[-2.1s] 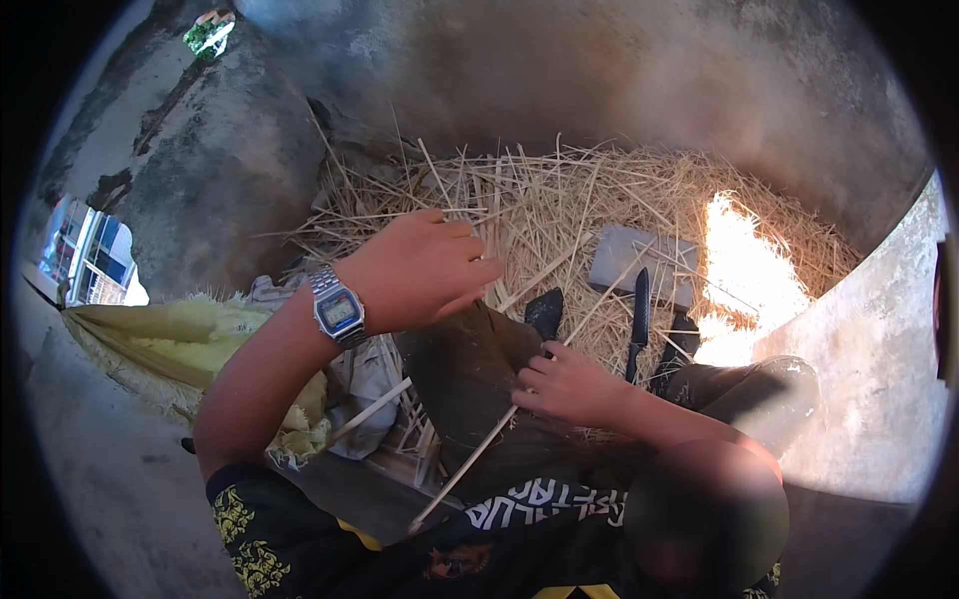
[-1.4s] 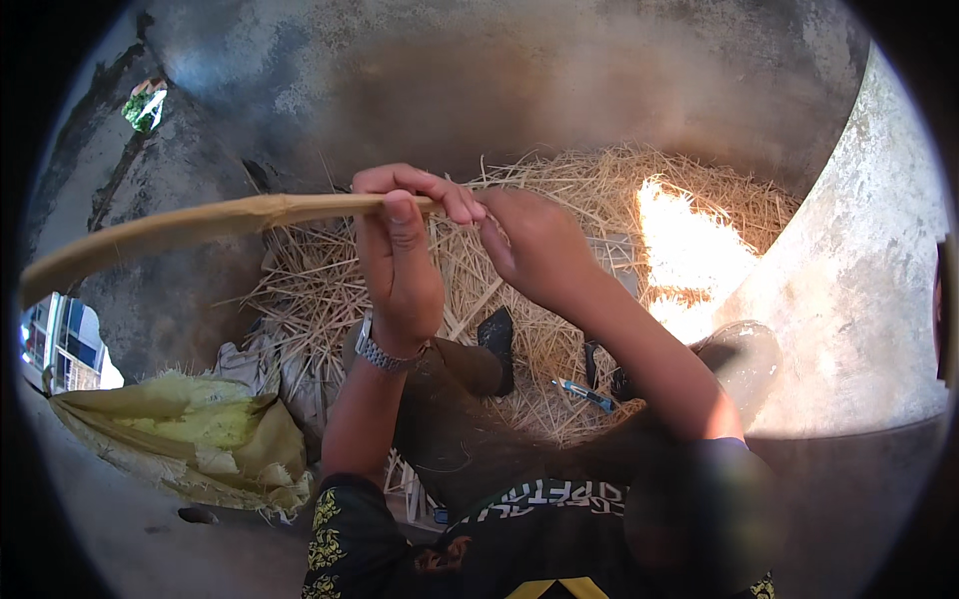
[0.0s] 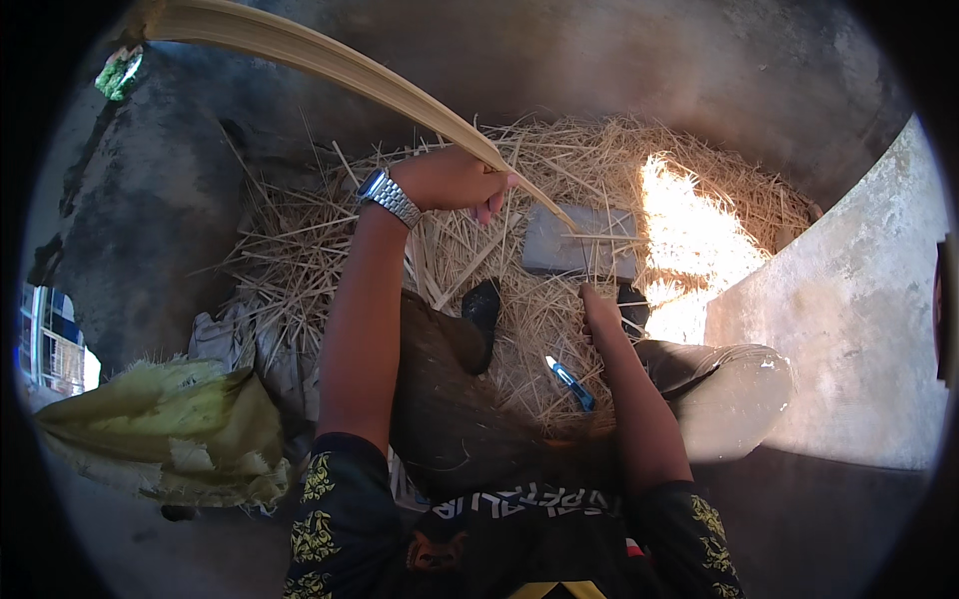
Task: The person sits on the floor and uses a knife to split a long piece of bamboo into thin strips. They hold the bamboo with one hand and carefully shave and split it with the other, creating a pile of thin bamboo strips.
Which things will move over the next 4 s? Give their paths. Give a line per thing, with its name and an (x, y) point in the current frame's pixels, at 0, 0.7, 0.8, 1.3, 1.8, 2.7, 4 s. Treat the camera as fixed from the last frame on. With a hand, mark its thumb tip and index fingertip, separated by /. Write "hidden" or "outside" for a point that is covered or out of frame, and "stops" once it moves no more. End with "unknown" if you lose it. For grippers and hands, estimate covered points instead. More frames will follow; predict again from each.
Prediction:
long bamboo slat: (457, 132) (473, 131) (479, 137) (473, 108) (422, 142) (420, 143) (395, 168)
large black knife: (587, 270) (640, 217) (641, 191) (587, 208) (628, 196) (555, 244) (544, 244)
left hand: (521, 175)/(497, 200) (541, 166)/(516, 203) (550, 189)/(524, 218) (536, 172)/(492, 190) (508, 160)/(490, 181) (498, 157)/(471, 187) (503, 176)/(479, 199)
right hand: (583, 291)/(584, 311) (650, 269)/(648, 296) (634, 262)/(627, 286) (585, 273)/(586, 292) (595, 281)/(589, 291) (556, 275)/(563, 284) (550, 281)/(558, 298)

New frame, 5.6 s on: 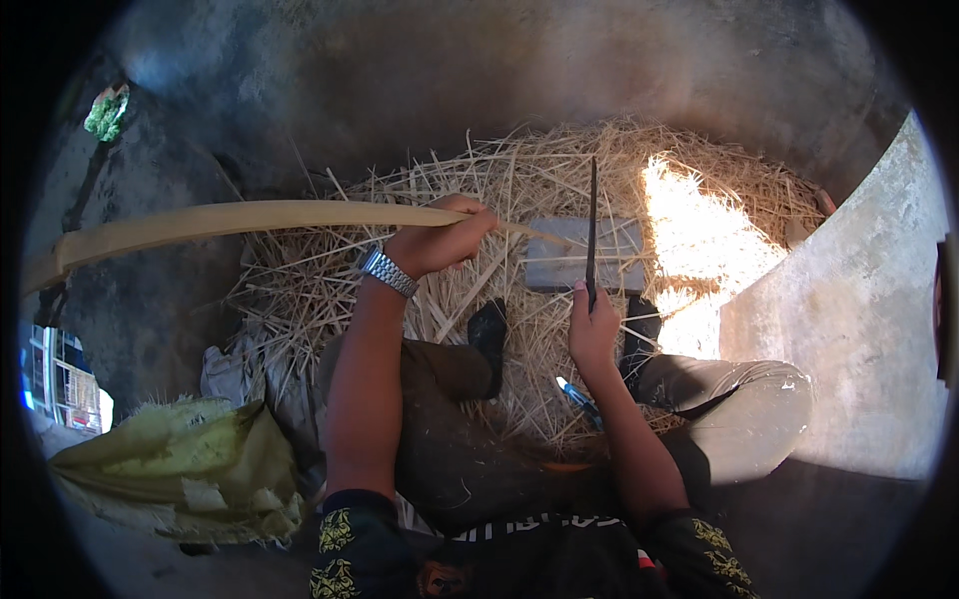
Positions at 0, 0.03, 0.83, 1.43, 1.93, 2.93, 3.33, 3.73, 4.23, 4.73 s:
long bamboo slat: (393, 214) (397, 208) (387, 209) (353, 152) (354, 124) (340, 136) (328, 158) (324, 150) (326, 157) (322, 160)
large black knife: (592, 243) (599, 230) (559, 244) (564, 246) (586, 209) (583, 269) (552, 261) (552, 261) (646, 194) (739, 191)
left hand: (495, 217)/(485, 242) (495, 217)/(485, 242) (496, 211)/(469, 228) (302, 167)/(395, 127) (363, 122)/(404, 130) (321, 147)/(407, 161) (298, 168)/(388, 185) (298, 172)/(387, 181) (299, 165)/(381, 178) (297, 174)/(378, 184)
right hand: (583, 293)/(581, 307) (586, 286)/(581, 300) (562, 290)/(567, 308) (566, 290)/(571, 306) (576, 276)/(576, 293) (577, 304)/(586, 315) (554, 293)/(559, 312) (566, 294)/(573, 306) (604, 258)/(616, 290) (684, 260)/(683, 296)

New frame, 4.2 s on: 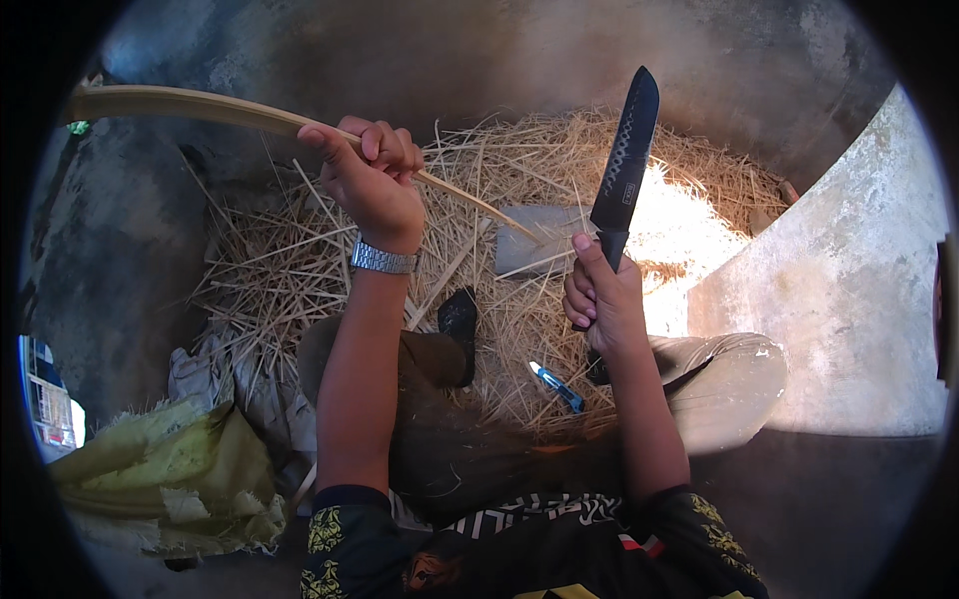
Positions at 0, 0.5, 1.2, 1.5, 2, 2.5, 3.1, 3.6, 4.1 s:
long bamboo slat: (318, 132) (313, 135) (348, 125) (308, 140) (348, 128) (335, 118) (319, 116) (313, 127) (322, 119)
large black knife: (622, 177) (712, 172) (698, 254) (542, 240) (554, 271) (593, 181) (539, 249) (536, 265) (544, 285)
left hand: (292, 136)/(368, 156) (289, 146)/(365, 163) (337, 135)/(407, 151) (300, 143)/(370, 152) (340, 144)/(417, 158) (324, 137)/(402, 153) (308, 138)/(390, 157) stops
right hand: (583, 237)/(594, 267) (662, 235)/(662, 268) (617, 253)/(600, 284) (555, 280)/(566, 303) (545, 298)/(556, 321) (580, 247)/(597, 279) (550, 297)/(569, 310) (539, 304)/(551, 318) (557, 297)/(563, 311)

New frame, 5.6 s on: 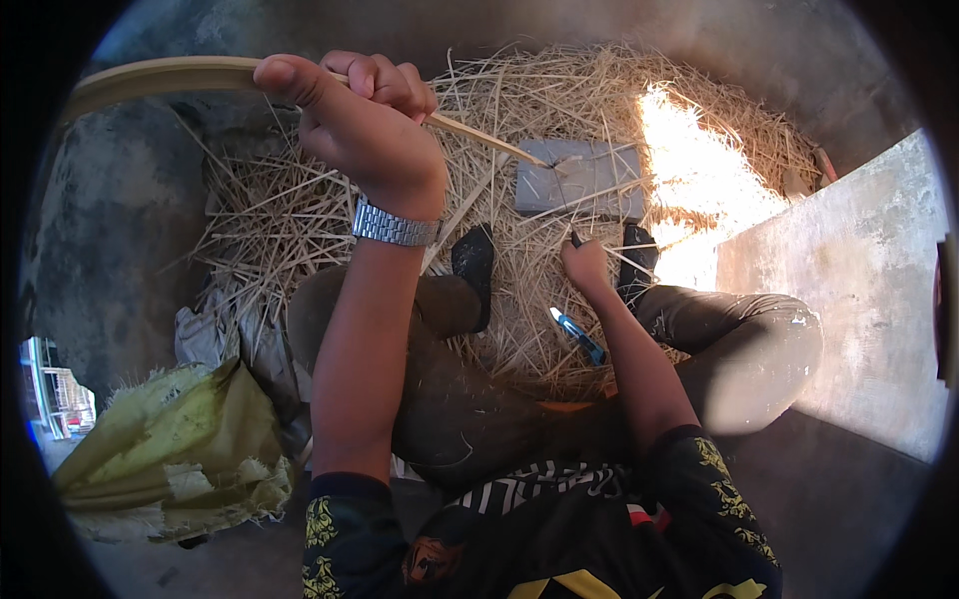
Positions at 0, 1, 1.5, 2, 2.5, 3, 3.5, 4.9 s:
long bamboo slat: (300, 73) (271, 83) (258, 69) (419, 163) (427, 186) (429, 173) (432, 182) (257, 46)
large black knife: (571, 222) (561, 194) (582, 214) (585, 66) (786, 43) (581, 223) (620, 29) (672, 104)
left hand: (244, 95)/(360, 93) (234, 99)/(342, 94) (240, 81)/(348, 83) (302, 26)/(375, 58) (291, 17)/(362, 57) (290, 17)/(373, 55) (274, 21)/(353, 59) (215, 64)/(328, 61)
right hand: (561, 236)/(574, 249) (552, 237)/(565, 244) (576, 234)/(585, 247) (576, 122)/(592, 144) (689, 32)/(681, 82) (577, 262)/(584, 272) (610, 112)/(623, 134) (648, 185)/(650, 216)

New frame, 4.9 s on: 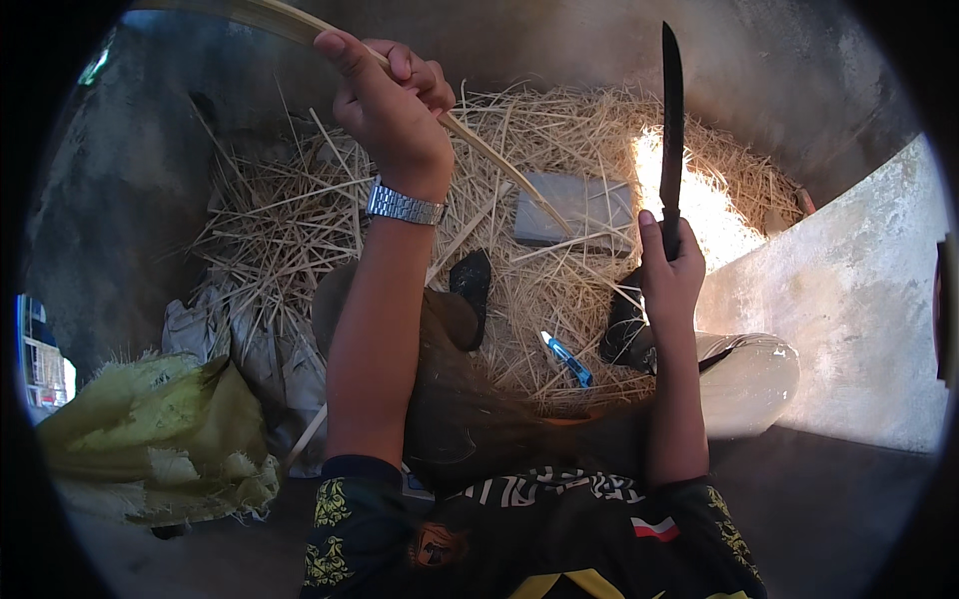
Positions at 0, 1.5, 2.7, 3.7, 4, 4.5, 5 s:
long bamboo slat: (348, 43) (376, 48) (375, 61) (379, 58) (397, 51) (385, 48) (385, 51)
large black knife: (671, 150) (666, 206) (569, 227) (630, 126) (588, 259) (598, 204) (593, 217)
left hand: (314, 47)/(400, 74) (385, 47)/(438, 87) (386, 53)/(441, 89) (383, 51)/(435, 89) (396, 43)/(449, 81) (394, 43)/(446, 86) (389, 42)/(441, 87)
right hand: (646, 218)/(645, 247) (591, 244)/(583, 262) (567, 263)/(578, 280) (616, 203)/(619, 224) (580, 275)/(587, 284) (575, 258)/(579, 272) (570, 253)/(573, 261)

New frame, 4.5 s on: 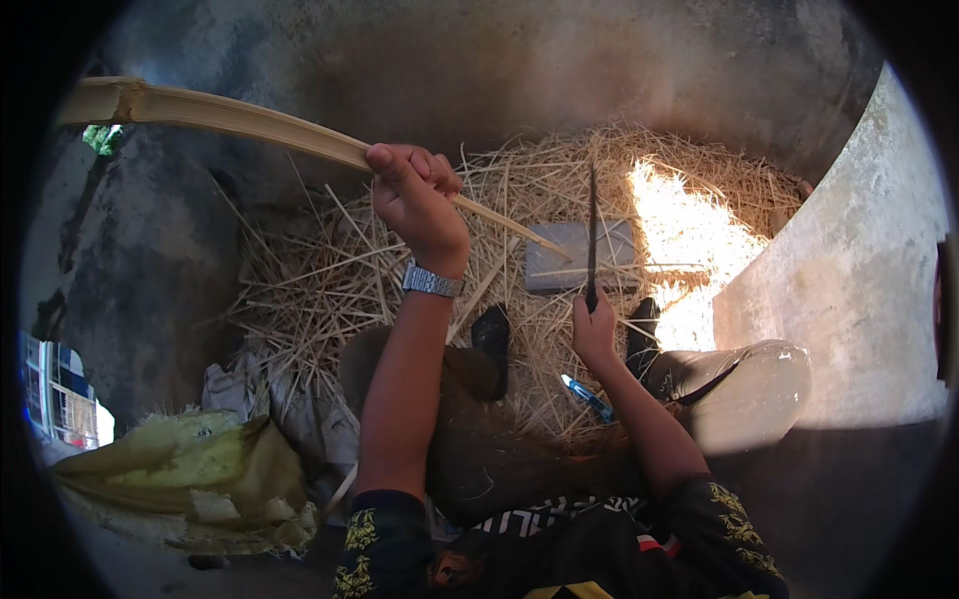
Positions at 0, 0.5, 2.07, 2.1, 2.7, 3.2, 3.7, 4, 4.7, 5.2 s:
long bamboo slat: (364, 154) (365, 156) (345, 161) (345, 161) (510, 117) (550, 122) (469, 146) (442, 152) (412, 153) (404, 150)
large black knife: (592, 247) (587, 261) (585, 297) (585, 288) (586, 221) (596, 206) (584, 306) (601, 213) (622, 201) (610, 214)
left hand: (367, 153)/(421, 176) (365, 153)/(417, 176) (342, 153)/(396, 172) (342, 154)/(395, 173) (528, 168)/(496, 141) (546, 184)/(511, 163) (491, 162)/(482, 170) (468, 161)/(467, 162) (433, 149)/(438, 157) (435, 150)/(443, 159)
right hand: (577, 301)/(584, 314) (570, 298)/(575, 305) (577, 320)/(586, 333) (577, 314)/(587, 326) (580, 278)/(583, 290) (590, 265)/(597, 281) (577, 325)/(589, 338) (592, 266)/(597, 284) stops

